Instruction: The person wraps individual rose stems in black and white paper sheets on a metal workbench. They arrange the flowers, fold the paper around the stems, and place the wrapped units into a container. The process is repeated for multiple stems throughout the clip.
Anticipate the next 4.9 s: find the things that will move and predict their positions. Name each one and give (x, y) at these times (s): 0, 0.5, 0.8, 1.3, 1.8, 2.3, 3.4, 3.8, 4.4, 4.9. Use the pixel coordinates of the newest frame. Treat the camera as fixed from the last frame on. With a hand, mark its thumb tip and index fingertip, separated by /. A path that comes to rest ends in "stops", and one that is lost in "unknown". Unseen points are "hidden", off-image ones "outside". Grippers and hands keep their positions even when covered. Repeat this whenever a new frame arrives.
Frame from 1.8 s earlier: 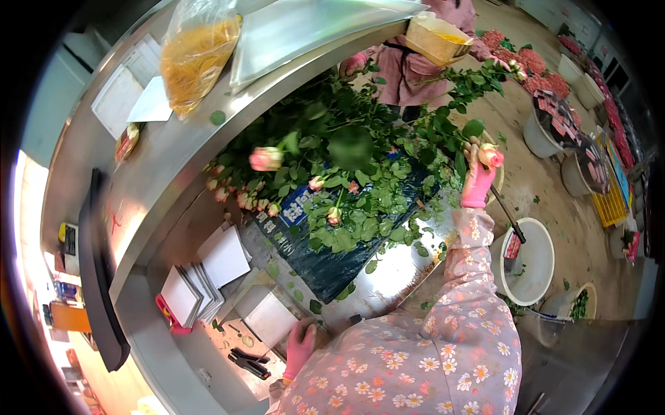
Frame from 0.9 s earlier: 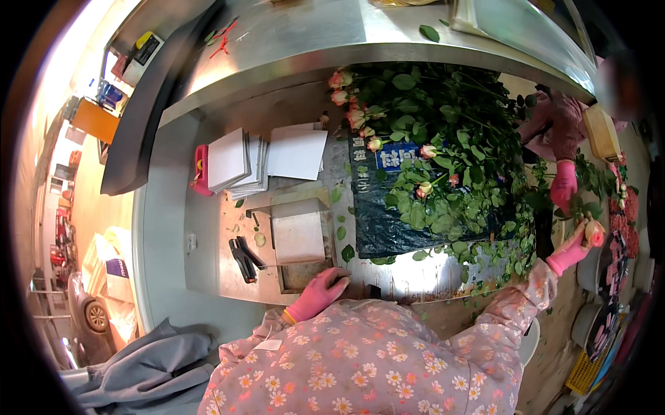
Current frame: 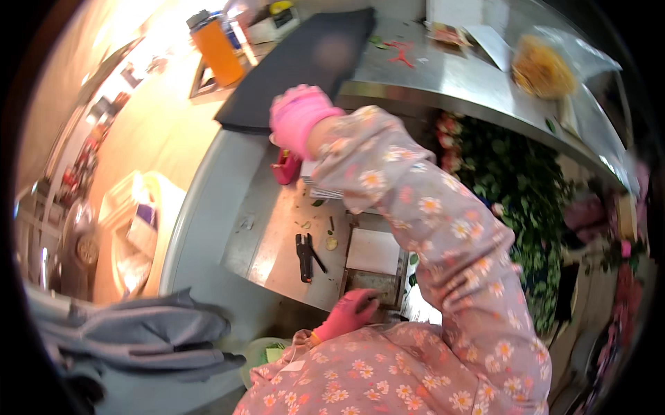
black corrugated wrapping sheet: (296, 64) (337, 171) (379, 260) (376, 266) (377, 254) (371, 270) (372, 240) stops
white paper sheet: (390, 178) (390, 178) (390, 178) (438, 166) (379, 256) (365, 264) (371, 246) stops
pair of pink-cream roses: (490, 207) (490, 207) (490, 207) (490, 207) (490, 207) (490, 207) (481, 214) (485, 228) (472, 235) (356, 268)
left hand: (366, 305)/(368, 294) (314, 242)/(328, 224) (368, 277)/(371, 275) (360, 280)/(369, 261) (348, 263)/(351, 256) (342, 288)/(338, 287) (362, 264)/(370, 251) (361, 263)/(371, 251) (367, 262)/(376, 249) (363, 258)/(374, 248)
right hand: (270, 148)/(275, 119) (368, 325)/(355, 309) (427, 174)/(426, 187) (450, 197)/(452, 198) (395, 263)/(399, 268) (380, 271)/(391, 286) (491, 217)/(492, 215) (498, 227)/(495, 220) (486, 244)/(483, 223) (371, 283)/(373, 264)

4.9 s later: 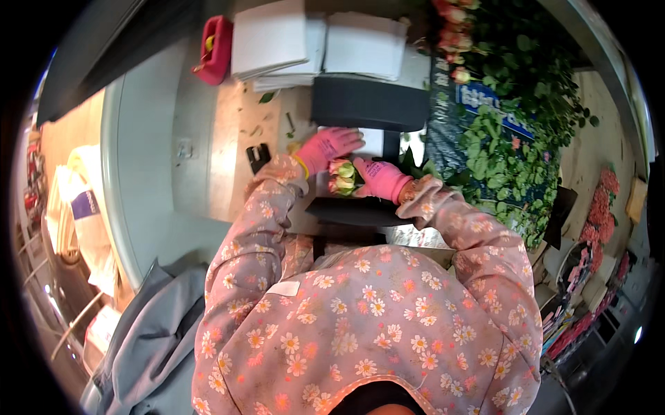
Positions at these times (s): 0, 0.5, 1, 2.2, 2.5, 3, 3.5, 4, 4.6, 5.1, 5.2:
small bunch of pink-cream roses: hidden hidden hidden (442, 93) (442, 93) (442, 93) (442, 93) (442, 93) (436, 93) (574, 152) (439, 152)
left hand: (348, 157)/(362, 144) (348, 184)/(354, 161) (339, 199)/(341, 177) (335, 199)/(336, 172) (335, 198)/(336, 172) (332, 199)/(337, 172) (333, 200)/(335, 172) (334, 202)/(335, 173) (336, 199)/(337, 172) (340, 192)/(342, 171) (337, 190)/(339, 171)
right hand: (362, 193)/(363, 167) (364, 196)/(364, 179) (507, 56)/(520, 45) (460, 107)/(461, 103) (497, 82)/(502, 74) (537, 69)/(541, 64) (538, 125)/(542, 111) (483, 88)/(485, 86) (450, 106)/(450, 90) (552, 159)/(571, 145) (459, 172)/(466, 146)

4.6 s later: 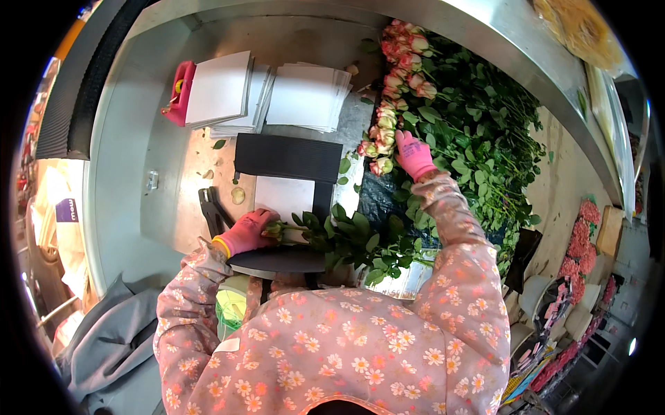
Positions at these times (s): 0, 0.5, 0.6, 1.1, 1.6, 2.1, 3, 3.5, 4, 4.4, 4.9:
white paper sheet: (303, 96) (303, 96) (303, 96) (303, 96) (303, 96) (303, 96) (303, 96) (303, 96) (303, 96) (322, 93) (302, 215)
small bunch of pink-cream roses: (383, 139) (504, 200) (346, 206) (285, 200) (283, 205) (279, 206) (283, 210) (283, 209) (283, 205) (284, 205) (277, 207)
single pink-cream rose: (381, 165) (381, 165) (381, 165) (381, 165) (381, 165) (380, 171) (290, 183) stops
left hand: (273, 242)/(277, 216) (278, 235)/(281, 215) (276, 233)/(280, 215) (286, 224)/(270, 194) (279, 212)/(283, 189) (275, 214)/(283, 193) (281, 215)/(284, 197) (280, 216)/(284, 197) (277, 219)/(284, 194) (277, 218)/(284, 194) (262, 201)/(269, 182)
right hand: (400, 152)/(400, 136) (485, 210)/(509, 192) (374, 226)/(381, 200) (300, 215)/(302, 194) (297, 215)/(300, 206) (398, 171)/(399, 167) (304, 184)/(308, 181) (303, 188)/(304, 185) (316, 111)/(343, 115) (347, 107)/(358, 110) (337, 233)/(346, 234)

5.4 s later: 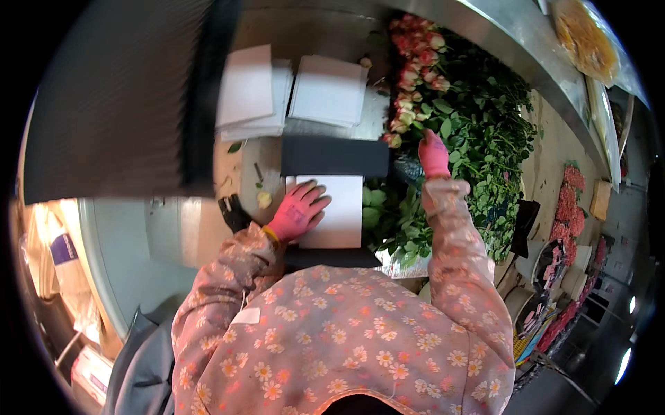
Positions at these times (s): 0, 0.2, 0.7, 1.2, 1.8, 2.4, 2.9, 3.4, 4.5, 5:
pair of pink-cream roses: (401, 122) (411, 119) (314, 243) stops
small bunch of pink-cream roses: hidden hidden hidden (400, 125) (455, 124) (400, 109) (452, 184) (315, 209) (303, 217) (300, 221)
pair of pink-cream roses: hidden hidden hidden hidden hidden hidden (400, 150) hidden (501, 167) (414, 109)
left hand: (321, 213)/(328, 200) (320, 214)/(328, 200) (324, 207)/(331, 193) (317, 240)/(316, 224) (306, 249)/(309, 233) (309, 252)/(309, 233) (309, 243)/(308, 228) (314, 232)/(296, 203) (308, 229)/(306, 203) (311, 233)/(308, 206)
right hand: (418, 141)/(420, 136) (424, 129)/(431, 122) (338, 237)/(338, 229) (346, 232)/(343, 225) (459, 139)/(461, 129) (410, 123)/(409, 113) (455, 198)/(455, 185) (332, 224)/(332, 213) (500, 168)/(510, 153) (422, 123)/(428, 110)

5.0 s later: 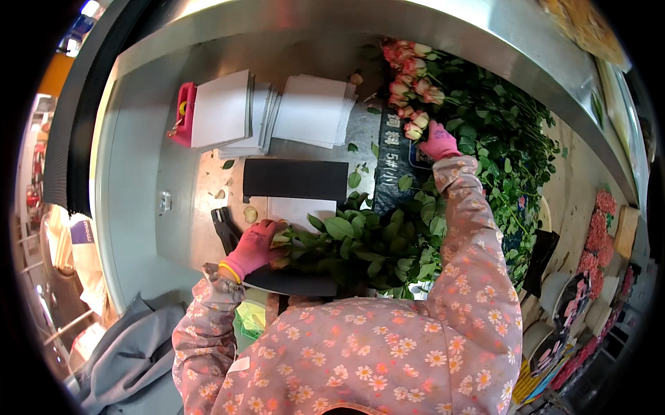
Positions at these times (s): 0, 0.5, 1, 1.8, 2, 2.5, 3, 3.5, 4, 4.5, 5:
black corrugated wrapping sheet: (295, 187) (295, 187) (295, 187) (295, 187) (295, 187) (295, 187) (284, 201) (298, 234) (303, 236) (306, 230) (304, 227)
white paper sheet: (310, 110) (310, 110) (310, 110) (330, 112) (351, 96) (309, 230) (307, 238) (300, 262) hidden hidden hidden
black plier stapler: (226, 230) (226, 230) (226, 230) (226, 230) (226, 230) (226, 230) (226, 230) (226, 230) (226, 230) (223, 212) (343, 309)
small bunch of pink-cream roses: (279, 239) (288, 234) (291, 228) (285, 230) (287, 225) hidden hidden hidden hidden hidden hidden
pair of pink-cream roses: (416, 126) (376, 199) (294, 201) (283, 207) (283, 207) hidden hidden hidden hidden hidden hidden
left hand: (285, 252)/(285, 225) (287, 234)/(289, 218) (294, 230)/(277, 202) (288, 239)/(291, 214) (289, 234)/(291, 208) (279, 232)/(285, 217) (304, 255)/(310, 239) (259, 279)/(268, 268) (289, 253)/(292, 243) (299, 263)/(320, 248) (294, 262)/(314, 242)
right hand: (424, 140)/(432, 125) (386, 224)/(387, 185) (311, 218)/(312, 191) (351, 114)/(365, 114) (384, 122)/(384, 123) (332, 235)/(348, 236) (307, 218)/(308, 199) (301, 240)/(286, 210) (310, 235)/(307, 211) (241, 259)/(247, 249) (340, 338)/(351, 296)

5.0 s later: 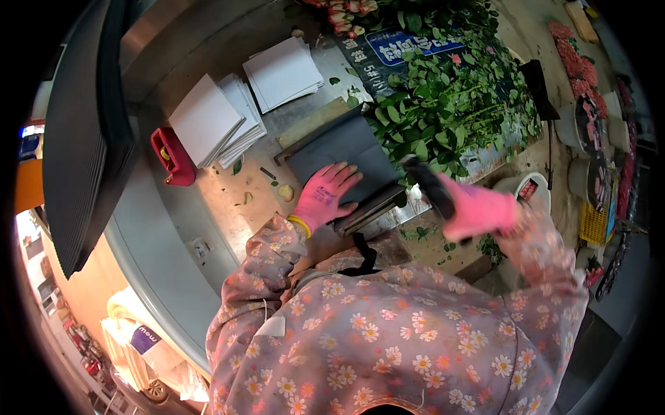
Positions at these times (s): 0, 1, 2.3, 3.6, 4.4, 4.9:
black corrugated wrapping sheet: (343, 166) (354, 173) (403, 125) (472, 171) (471, 173) (433, 141)
black plier stapler: (431, 189) (325, 241) (437, 195) (483, 119) (482, 129) (480, 128)
left hand: (353, 205)/(360, 174) (344, 178)/(365, 171) (358, 176)/(340, 151) (473, 146)/(462, 137) (477, 147)/(470, 132) (462, 154)/(458, 156)
right hand: (443, 229)/(425, 188) (328, 256)/(328, 257) (444, 176)/(444, 167) (501, 109)/(478, 99) (493, 112)/(481, 109) (502, 122)/(491, 113)

